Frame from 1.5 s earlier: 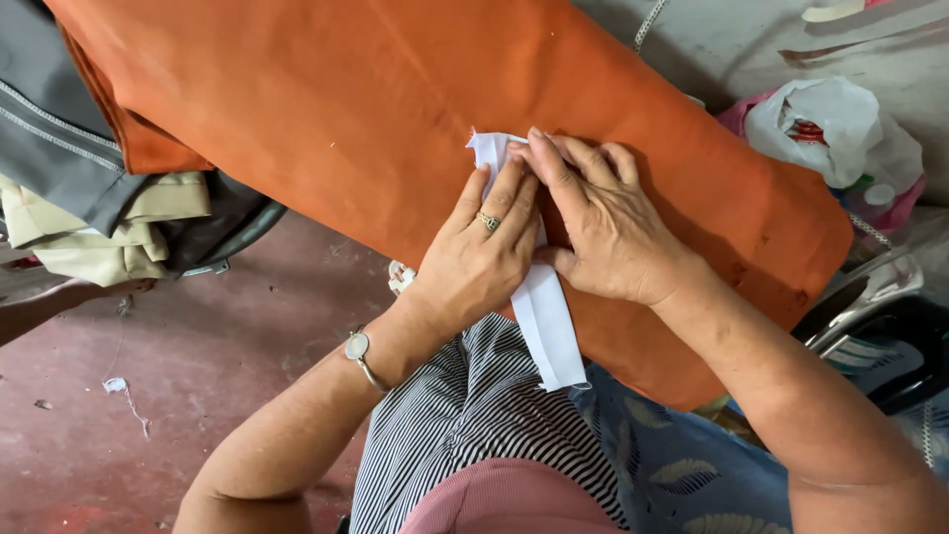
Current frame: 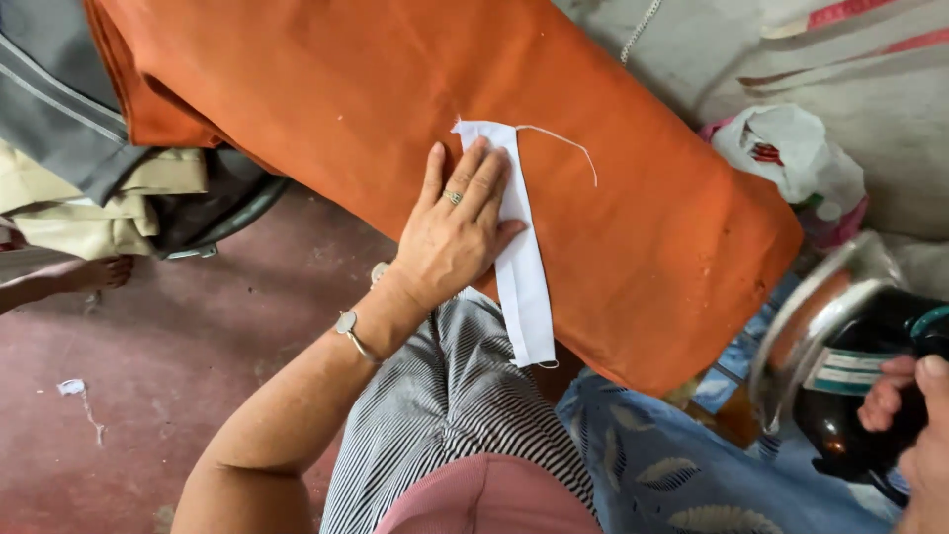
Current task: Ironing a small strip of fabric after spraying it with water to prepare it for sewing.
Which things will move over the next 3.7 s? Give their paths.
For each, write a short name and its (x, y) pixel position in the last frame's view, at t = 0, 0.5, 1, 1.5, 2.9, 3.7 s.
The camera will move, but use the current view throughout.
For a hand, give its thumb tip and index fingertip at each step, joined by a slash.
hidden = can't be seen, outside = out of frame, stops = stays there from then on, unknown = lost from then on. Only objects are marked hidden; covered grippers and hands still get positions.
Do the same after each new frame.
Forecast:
black and teal clothes iron: (853, 363) (599, 264) (579, 241) (566, 211) (554, 179) (565, 227)
left hand: (529, 220)/(503, 164) (521, 215)/(504, 163) (512, 209)/(501, 158) (510, 209)/(497, 160) (508, 208)/(492, 161) (505, 218)/(490, 168)
right hand: (912, 362)/(873, 370) (611, 283)/(640, 298) (567, 247)/(607, 264) (556, 221)/(596, 240) (556, 163)/(599, 187) (560, 205)/(603, 223)

